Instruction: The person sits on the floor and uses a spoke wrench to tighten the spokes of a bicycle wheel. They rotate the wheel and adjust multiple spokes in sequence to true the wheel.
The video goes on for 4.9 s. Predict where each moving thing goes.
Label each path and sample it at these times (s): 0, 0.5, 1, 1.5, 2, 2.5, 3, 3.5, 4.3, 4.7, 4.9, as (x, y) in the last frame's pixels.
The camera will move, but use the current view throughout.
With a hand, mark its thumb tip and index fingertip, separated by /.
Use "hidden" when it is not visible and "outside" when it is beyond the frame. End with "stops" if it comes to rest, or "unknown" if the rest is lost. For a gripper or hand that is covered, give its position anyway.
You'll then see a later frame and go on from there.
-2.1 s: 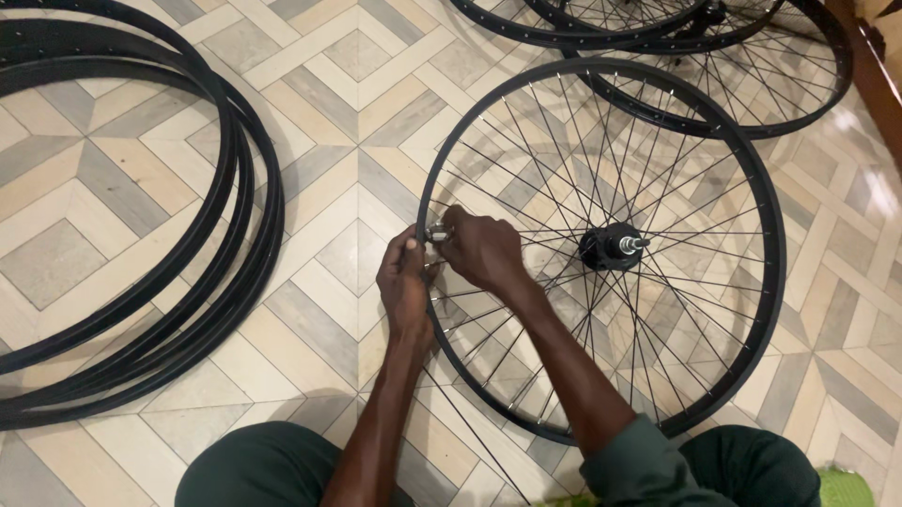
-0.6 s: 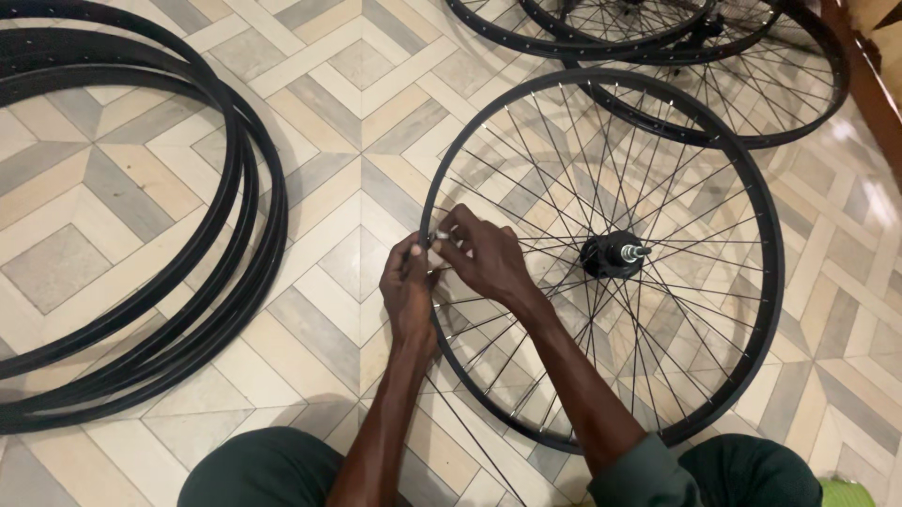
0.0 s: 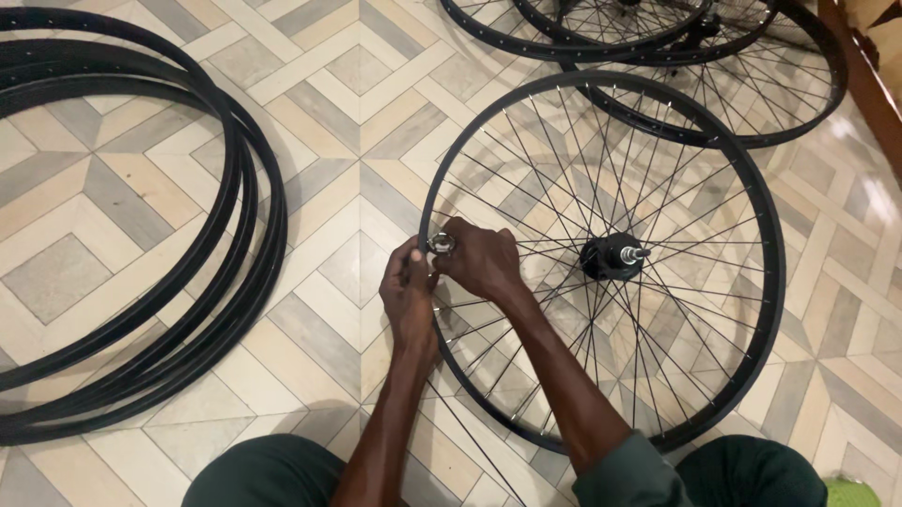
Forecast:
round silver spoke wrench: (443, 244) (433, 244) (435, 244) (435, 247) (446, 266) (440, 247) (443, 231) stops
right hand: (436, 262)/(447, 238) (438, 256)/(434, 247) (437, 227)/(446, 233) (436, 263)/(444, 250) (450, 281)/(446, 257) (431, 256)/(438, 242) (444, 238)/(457, 216) (440, 243)/(449, 223) (434, 244)/(443, 235) (441, 258)/(450, 229) (441, 240)/(456, 223)

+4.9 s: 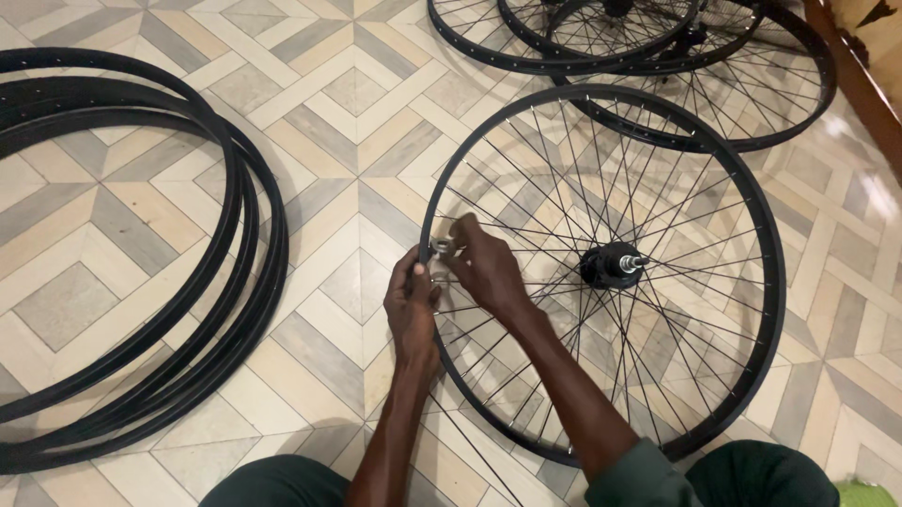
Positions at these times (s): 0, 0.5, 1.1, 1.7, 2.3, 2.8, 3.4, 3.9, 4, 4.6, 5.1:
round silver spoke wrench: (443, 246) (443, 248) (440, 248) (443, 255) (439, 256) (435, 257) (455, 281) (441, 283) (438, 283) (434, 245) (441, 245)
left hand: (421, 264)/(423, 250) (419, 269)/(422, 253) (420, 266)/(423, 251) (418, 272)/(423, 256) (422, 273)/(426, 259) (421, 271)/(424, 257) (415, 267)/(418, 271) (415, 266)/(419, 270) (416, 267)/(420, 271) (418, 269)/(421, 256) (418, 268)/(423, 275)
right hand: (440, 254)/(454, 236) (436, 260)/(452, 243) (436, 264)/(445, 255) (434, 272)/(441, 254) (440, 257)/(438, 251) (436, 260)/(437, 252) (451, 298)/(455, 265) (447, 288)/(454, 277) (446, 287)/(452, 278) (434, 255)/(440, 249) (445, 230)/(457, 239)

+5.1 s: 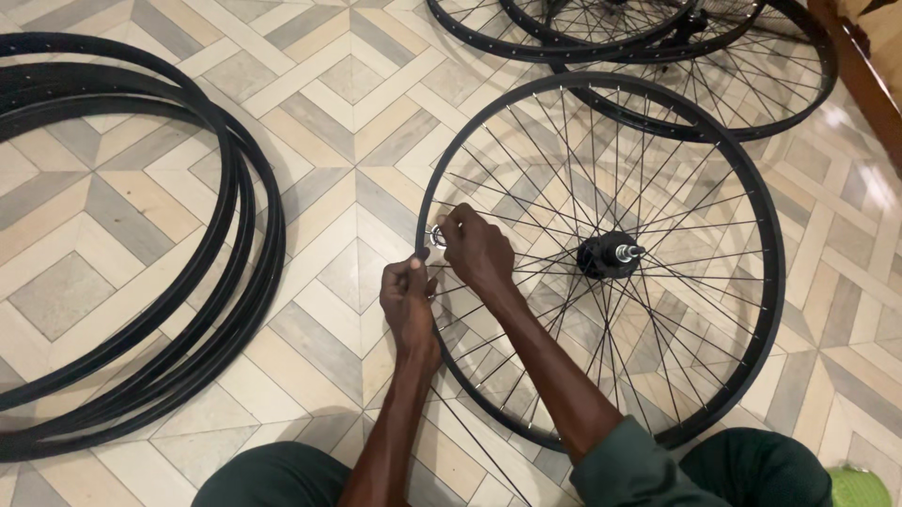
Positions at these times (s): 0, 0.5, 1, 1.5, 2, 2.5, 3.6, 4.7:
round silver spoke wrench: (438, 235) (439, 236) (439, 236) (431, 241) (433, 262) (434, 264) (431, 261) (429, 257)
right hand: (443, 220)/(455, 230) (439, 247)/(435, 243) (442, 217)/(451, 230) (434, 254)/(439, 241) (438, 265)/(438, 255) (428, 280)/(442, 264) (431, 271)/(447, 273) (435, 264)/(440, 251)

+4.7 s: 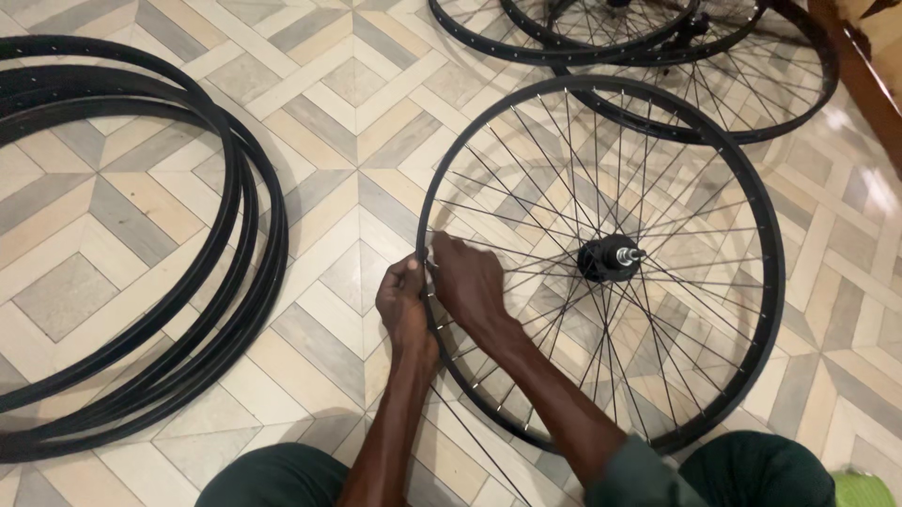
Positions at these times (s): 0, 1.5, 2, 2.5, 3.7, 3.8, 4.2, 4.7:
round silver spoke wrench: (431, 258) (442, 230) (443, 219) (451, 208) hidden hidden (449, 189) (466, 234)
right hand: (437, 265)/(442, 252) (442, 228)/(448, 233) (441, 227)/(446, 220) (432, 232)/(455, 205) (456, 198)/(442, 179) (463, 194)/(451, 181) (451, 199)/(461, 193) (457, 251)/(465, 214)

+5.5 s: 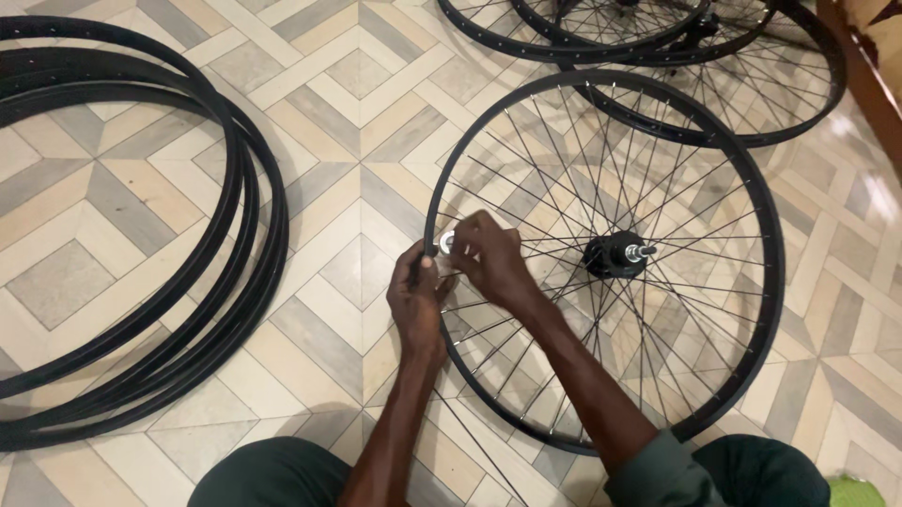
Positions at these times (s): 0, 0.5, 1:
black spoked bicycle wheel: (609, 258) (610, 258) (573, 269)
round silver spoke wrench: (450, 244) (461, 246) (727, 355)
left hand: (426, 257)/(428, 244) (449, 256)/(446, 251) (435, 279)/(412, 246)
right hand: (443, 257)/(452, 247) (453, 264)/(464, 250) (723, 364)/(706, 364)

